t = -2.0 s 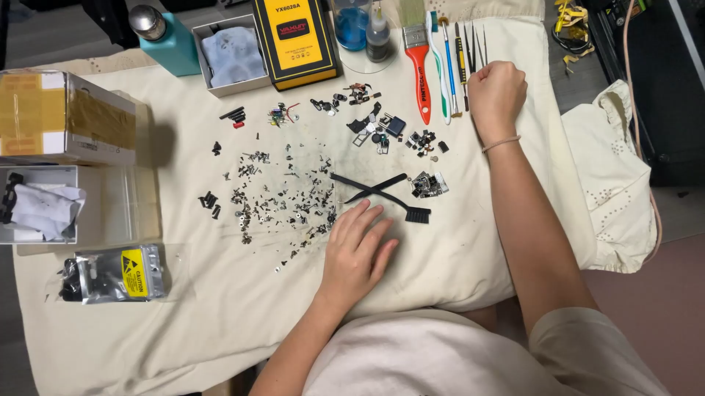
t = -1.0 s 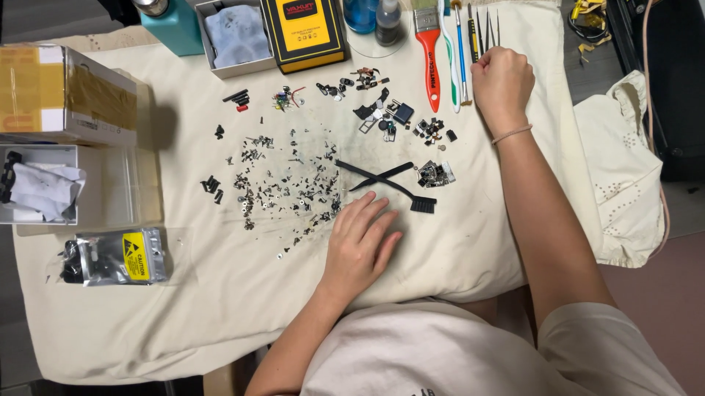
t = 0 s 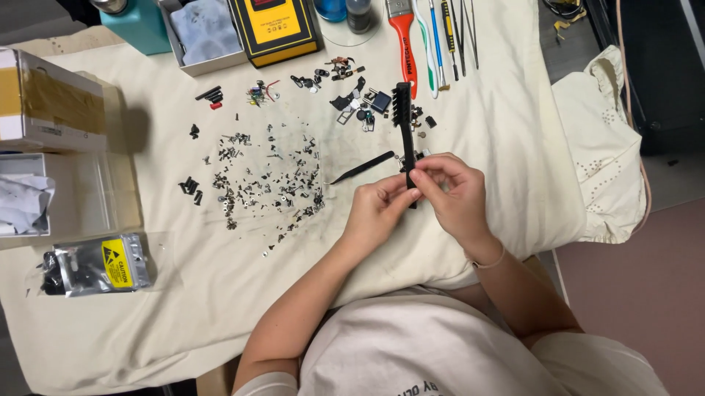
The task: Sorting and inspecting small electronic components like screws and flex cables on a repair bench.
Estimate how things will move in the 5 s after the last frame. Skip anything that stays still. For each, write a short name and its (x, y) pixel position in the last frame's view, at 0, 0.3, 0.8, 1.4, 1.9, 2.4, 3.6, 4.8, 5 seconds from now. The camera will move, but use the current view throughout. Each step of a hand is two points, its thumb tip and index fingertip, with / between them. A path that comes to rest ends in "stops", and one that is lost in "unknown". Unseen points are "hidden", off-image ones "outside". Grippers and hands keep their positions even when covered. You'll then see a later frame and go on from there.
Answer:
black anti-static brush: (407, 141) (495, 28) (492, 22) (500, 42) stops
black tweezers: (363, 167) (368, 166) (364, 163) (373, 149) (411, 184) (489, 46) (479, 51) stops
pile of small electronic parts and screws: (292, 163) (292, 163) (292, 163) (292, 163) (292, 163) (292, 163) (286, 161) (317, 187) (308, 178)
left hand: (418, 193)/(419, 175) (356, 186)/(357, 164) (343, 179)/(347, 176) (356, 172)/(357, 164) (393, 193)/(401, 186) (272, 210)/(291, 192) (372, 190)/(371, 160) (307, 188)/(311, 163) (229, 142)/(195, 127)
right hand: (414, 173)/(415, 165) (501, 54)/(500, 57) (501, 42)/(500, 48) (517, 26)/(545, 17) (441, 155)/(432, 165) (493, 62)/(493, 56) (375, 160)/(385, 162) (343, 135)/(343, 106) (335, 160)/(321, 153)

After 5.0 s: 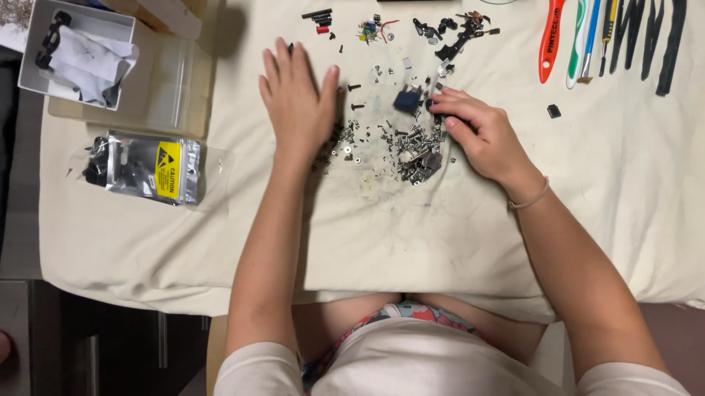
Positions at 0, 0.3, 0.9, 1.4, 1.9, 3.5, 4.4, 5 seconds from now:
pile of small electronic parts and screws: (405, 134) (411, 139) (415, 155) (412, 145) (427, 126) (428, 143) (430, 136) (431, 138)
left hand: (333, 67)/(297, 43) (350, 22)/outside (407, 119)/(376, 139) (335, 172)/(326, 123) (438, 144)/(427, 102) (420, 133)/(381, 135) (385, 108)/(383, 103) (389, 105)/(386, 102)
right hand: (447, 120)/(431, 109) (447, 29)/(475, 0) (422, 134)/(436, 130) (553, 129)/(578, 99) (428, 149)/(429, 98) (478, 14)/outside unknown

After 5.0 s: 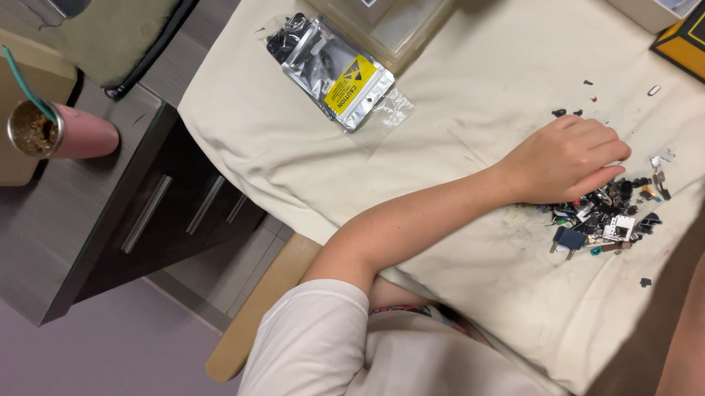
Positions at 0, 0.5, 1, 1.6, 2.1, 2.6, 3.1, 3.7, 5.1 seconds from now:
pile of small electronic parts and screws: (600, 211) (595, 206) (619, 224) (652, 213) (616, 204) (658, 214) (629, 221) (597, 206) (586, 224)
left hand: (620, 167)/(615, 161) (594, 138)/(576, 77) (603, 249)/(624, 178) (649, 206)/(673, 171) (606, 211)/(618, 179) (686, 188)/(675, 179) (564, 215)/(620, 202) (564, 166)/(565, 113) (590, 253)/(616, 196)

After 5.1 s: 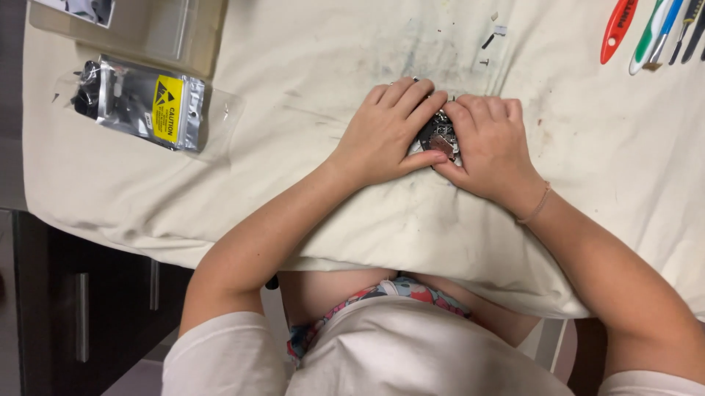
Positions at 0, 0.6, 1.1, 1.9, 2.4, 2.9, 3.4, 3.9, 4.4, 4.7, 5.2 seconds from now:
pile of small electronic parts and screws: (438, 132) (460, 111) (466, 106) (456, 98) (483, 89) (472, 109) (456, 102) (447, 106) (458, 116) (459, 80) (463, 86)
left hand: (451, 158)/(447, 93) (464, 58)/(446, 79) (436, 52)/(432, 77) (429, 99)/(440, 87) (453, 71)/(480, 51) (429, 106)/(468, 81) (443, 86)/(413, 26) (443, 86)/(413, 27) (454, 155)/(444, 77) (447, 94)/(442, 59) (435, 69)/(462, 58)
right hand: (428, 154)/(445, 107) (471, 71)/(469, 68) (499, 80)/(480, 61) (472, 115)/(471, 85) (526, 72)/(511, 46) (499, 91)/(484, 65) outside outside (457, 152)/(470, 83) (462, 97)/(469, 64) (485, 55)/(481, 51)

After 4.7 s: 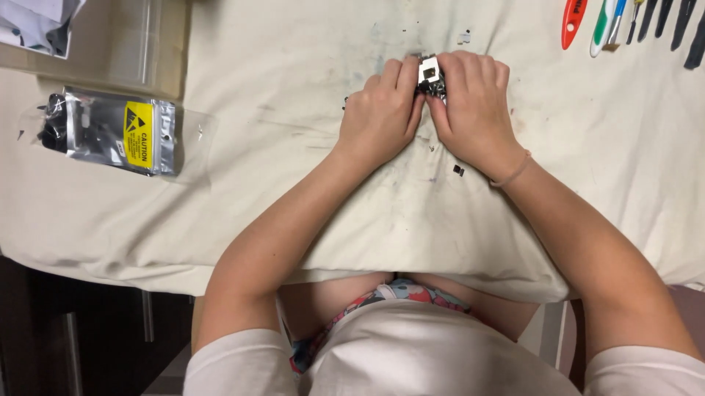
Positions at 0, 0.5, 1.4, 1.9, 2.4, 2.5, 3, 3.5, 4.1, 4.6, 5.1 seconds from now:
pile of small electronic parts and screws: (431, 80) (434, 87) (422, 64) (431, 86) (440, 88) (436, 93) (416, 93) (435, 96) (429, 82) (441, 84) (438, 94)
left hand: (421, 96)/(412, 62) (405, 73)/(429, 61) (410, 87)/(400, 45) (430, 112)/(416, 65) (444, 37)/outside (454, 8)/outside outside (425, 14)/(428, 44) (433, 107)/(425, 56) (434, 91)/(425, 61) (415, 78)/(426, 66)
right hand: (435, 97)/(438, 64) (452, 55)/(447, 52) (441, 91)/(440, 60) (460, 83)/(452, 82) (467, 5)/outside (454, 6)/outside (438, 118)/(435, 63) (531, 57)/(497, 57) (443, 103)/(434, 56) (436, 104)/(433, 50) (467, 70)/(458, 68)

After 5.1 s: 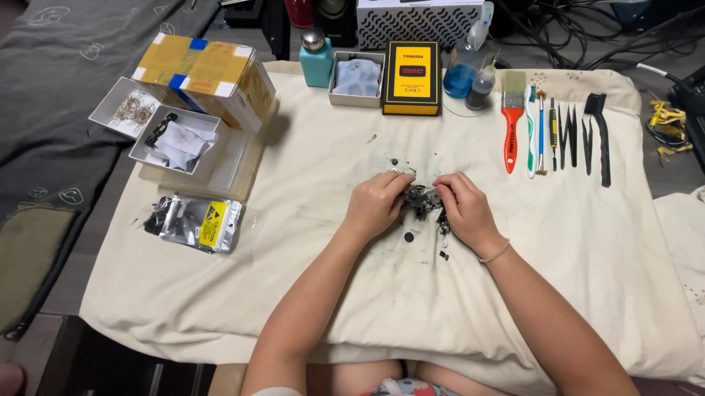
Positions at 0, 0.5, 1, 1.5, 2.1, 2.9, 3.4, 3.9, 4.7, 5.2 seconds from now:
left hand: (405, 190)/(412, 182) (406, 209)/(406, 188) (407, 190)/(404, 184) (401, 227)/(412, 198) (409, 230)/(403, 213) (424, 225)/(395, 156) (428, 233)/(421, 185) (417, 244)/(399, 174) (435, 201)/(433, 189) (440, 199)/(433, 191)
right hand: (440, 185)/(434, 184) (421, 207)/(423, 187) (440, 189)/(440, 183) (439, 221)/(430, 202) (434, 225)/(434, 205) (455, 195)/(472, 160) (440, 207)/(436, 191) (444, 202)/(443, 183) (449, 203)/(441, 188) (432, 202)/(439, 188)

